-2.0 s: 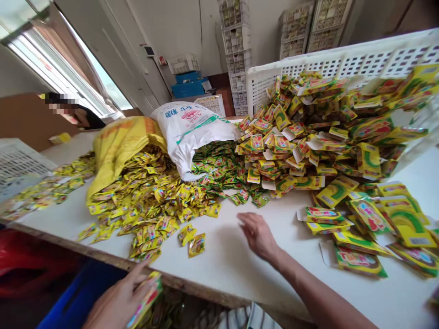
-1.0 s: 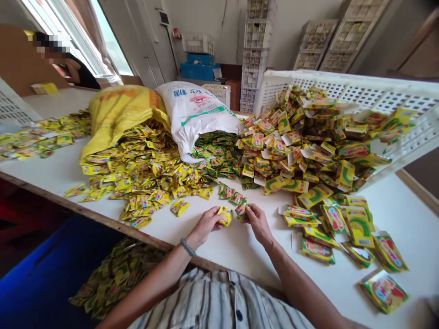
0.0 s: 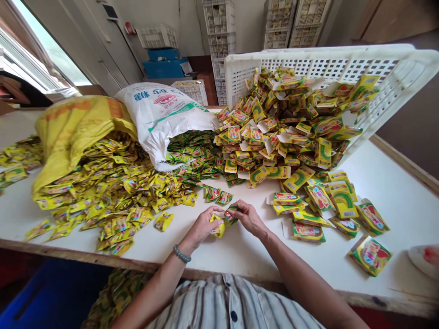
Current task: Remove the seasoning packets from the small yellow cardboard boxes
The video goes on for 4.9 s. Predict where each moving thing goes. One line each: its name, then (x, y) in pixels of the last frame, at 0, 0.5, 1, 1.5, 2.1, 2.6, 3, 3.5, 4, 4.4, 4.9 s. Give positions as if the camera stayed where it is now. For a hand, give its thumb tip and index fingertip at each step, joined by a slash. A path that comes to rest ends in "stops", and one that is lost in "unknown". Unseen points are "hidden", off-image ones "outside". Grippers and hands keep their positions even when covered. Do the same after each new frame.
small yellow cardboard box: (286, 198) (286, 198) (286, 198) (286, 198) (286, 198) (286, 198) (282, 200) (224, 210) (213, 220) (221, 224) (223, 224)
small yellow cardboard box: (289, 208) (289, 208) (289, 208) (289, 208) (289, 208) (289, 208) (286, 207) (239, 230) stops
yellow seasoning packet: (217, 226) (223, 219) (218, 221) (232, 208) (234, 206) (267, 184) (300, 184) (240, 200) (236, 198) (239, 208) (240, 209)
green seasoning packet: (231, 215) (229, 215) (235, 210) (239, 205) (239, 208) (266, 187) (302, 186) (242, 201) (240, 200) (243, 207) (242, 208)
left hand: (226, 220)/(224, 213) (230, 209)/(226, 207) (225, 211)/(220, 209) (234, 215)/(231, 208) (234, 210)/(234, 205) (248, 199)/(244, 194) (278, 211)/(283, 193) (217, 202)/(212, 188) (220, 213)/(218, 207) (226, 217)/(223, 210) (229, 216)/(227, 209)
right hand: (228, 211)/(228, 212) (230, 209)/(225, 207) (229, 211)/(233, 211) (235, 201)/(239, 206) (235, 202)/(233, 202) (260, 186)/(260, 186) (298, 180)/(299, 182) (234, 203)/(238, 205) (234, 198)/(234, 200) (239, 207)/(239, 208) (238, 209)/(238, 213)

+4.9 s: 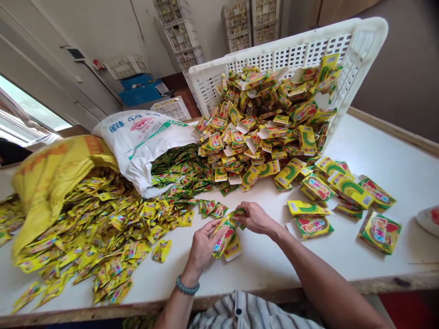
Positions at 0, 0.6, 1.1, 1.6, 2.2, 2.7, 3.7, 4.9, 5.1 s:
small yellow cardboard box: (224, 237) (226, 240) (220, 238) (220, 238) (215, 234) (217, 242) (217, 251) hidden hidden
yellow seasoning packet: (162, 250) (162, 250) (162, 250) (162, 250) (162, 250) (162, 250) (162, 250) (178, 246) (181, 245)
green seasoning packet: hidden hidden hidden hidden hidden hidden hidden (214, 212) (222, 220)
left hand: (226, 228)/(224, 220) (229, 230)/(229, 221) (223, 228)/(221, 219) (222, 225)/(220, 216) (210, 220)/(203, 209) (217, 227)/(209, 219) (218, 232)/(213, 219) (173, 253)/(175, 237) (180, 242)/(181, 234)
right hand: (234, 218)/(236, 221) (230, 211)/(238, 211) (225, 215)/(237, 221) (224, 216)/(225, 223) (219, 220)/(219, 214) (219, 224)/(218, 215) (222, 229)/(218, 238) (225, 215)/(212, 214) (235, 220)/(217, 220)

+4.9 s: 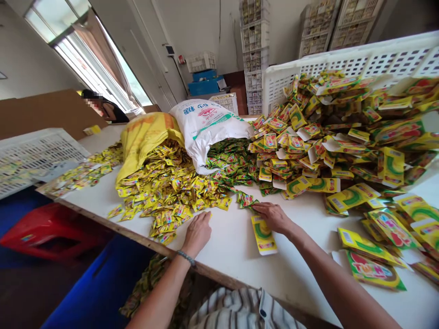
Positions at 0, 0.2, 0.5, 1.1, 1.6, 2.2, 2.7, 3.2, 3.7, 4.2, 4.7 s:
small yellow cardboard box: (263, 234) (263, 234) (263, 234) (263, 234) (263, 234) (263, 234) (263, 234) (255, 230) (260, 236) (256, 235) (250, 232)
yellow seasoning packet: (217, 222) (218, 223) (234, 230) (249, 230) (249, 231) (256, 231) (275, 207) (277, 205) hidden hidden hidden
green seasoning packet: (252, 207) (258, 216) (265, 225) (269, 235) (262, 226) (263, 229) (280, 207) (283, 204) (267, 216) hidden hidden
left hand: (211, 226)/(214, 214) (220, 219)/(220, 213) (236, 217)/(233, 220) (253, 224)/(248, 222) (254, 223)/(250, 221) (262, 218)/(260, 219) (278, 228)/(265, 210) (262, 226)/(260, 221) (264, 229)/(264, 224) (261, 225)/(258, 217) (255, 222)/(248, 212)
right hand: (262, 213)/(250, 208) (271, 222)/(253, 214) (264, 220)/(264, 222) (266, 225)/(268, 216) (261, 224)/(264, 221) (260, 233)/(260, 215) (274, 209)/(277, 204) (279, 203)/(278, 201) (263, 219)/(265, 214) (258, 213)/(256, 216) (255, 219)/(254, 225)

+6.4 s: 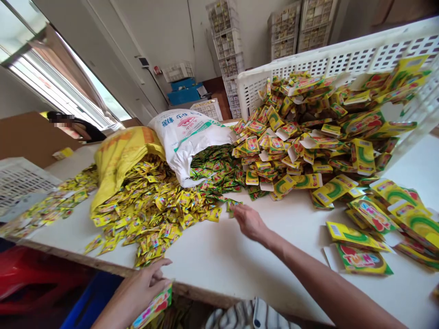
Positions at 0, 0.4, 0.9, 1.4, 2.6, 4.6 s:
yellow seasoning packet: (214, 214) (213, 214) (238, 227) (248, 234) hidden (187, 274)
green seasoning packet: (232, 207) (236, 221) (252, 225) (255, 229) hidden (192, 269)
left hand: (174, 274)/(173, 262) (217, 224)/(222, 212) (240, 224)/(241, 224) (250, 226)/(251, 226) (262, 243)/(255, 228) (183, 247)/(187, 237)
right hand: (234, 216)/(227, 212) (248, 232)/(237, 225) (249, 225)/(255, 224) (247, 231)/(255, 231) unknown

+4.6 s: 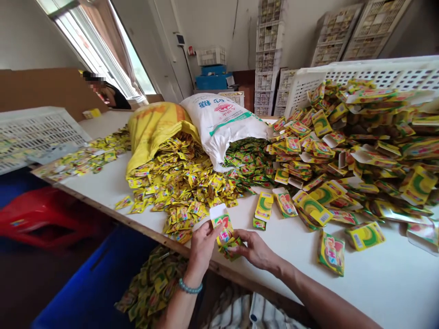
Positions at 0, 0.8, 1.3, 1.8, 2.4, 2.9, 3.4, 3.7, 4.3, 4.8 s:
small yellow cardboard box: (223, 228) (229, 288) (240, 294) (243, 278) (244, 242) (234, 240) (244, 239) (240, 241) (159, 273) hidden
green seasoning packet: (235, 246) (242, 251) hidden hidden hidden hidden hidden hidden hidden hidden
left hand: (224, 224)/(222, 217) (232, 270)/(231, 255) (247, 276)/(240, 257) (244, 256)/(235, 240) (243, 236)/(235, 223) (234, 226)/(226, 219) (244, 223)/(237, 221) (239, 224)/(234, 223) (168, 246)/(163, 239) (208, 211)/(213, 205)
right hand: (229, 248)/(227, 244) (234, 256)/(238, 254) (248, 263)/(245, 259) (247, 255)/(244, 239) (249, 234)/(251, 227) (238, 226)/(235, 224) (250, 218)/(246, 223) (248, 228)/(239, 224) (252, 219)/(247, 220) (257, 195)/(248, 186)

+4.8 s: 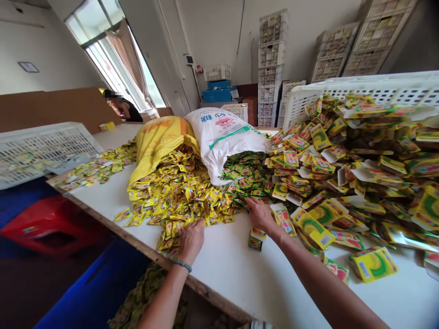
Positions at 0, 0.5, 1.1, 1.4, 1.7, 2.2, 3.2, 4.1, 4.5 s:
small yellow cardboard box: (262, 222) (262, 222) (262, 222) (262, 222) (262, 222) (260, 223) (243, 242) (243, 241) (246, 246)
yellow seasoning packet: hidden (213, 235) (243, 249) (245, 251) (252, 253) (282, 221) (270, 228) (266, 235) (269, 237)
green seasoning packet: hidden (250, 207) (252, 242) (261, 248) (260, 250) (287, 220) (275, 227) (272, 233) (274, 233)
left hand: (204, 227)/(209, 221) (210, 231)/(210, 227) (245, 243)/(243, 241) (249, 245)/(247, 241) (258, 248)/(253, 240) (254, 224)/(262, 211) (245, 253)/(251, 229) (249, 246)/(248, 229) (257, 256)/(254, 236)
right hand: (255, 211)/(245, 201) (250, 210)/(246, 210) (251, 241)/(254, 240) (259, 243)/(256, 241) (256, 245)/(257, 236) (282, 219)/(283, 220) (272, 225)/(273, 226) (268, 231)/(269, 233) (270, 232)/(268, 231)

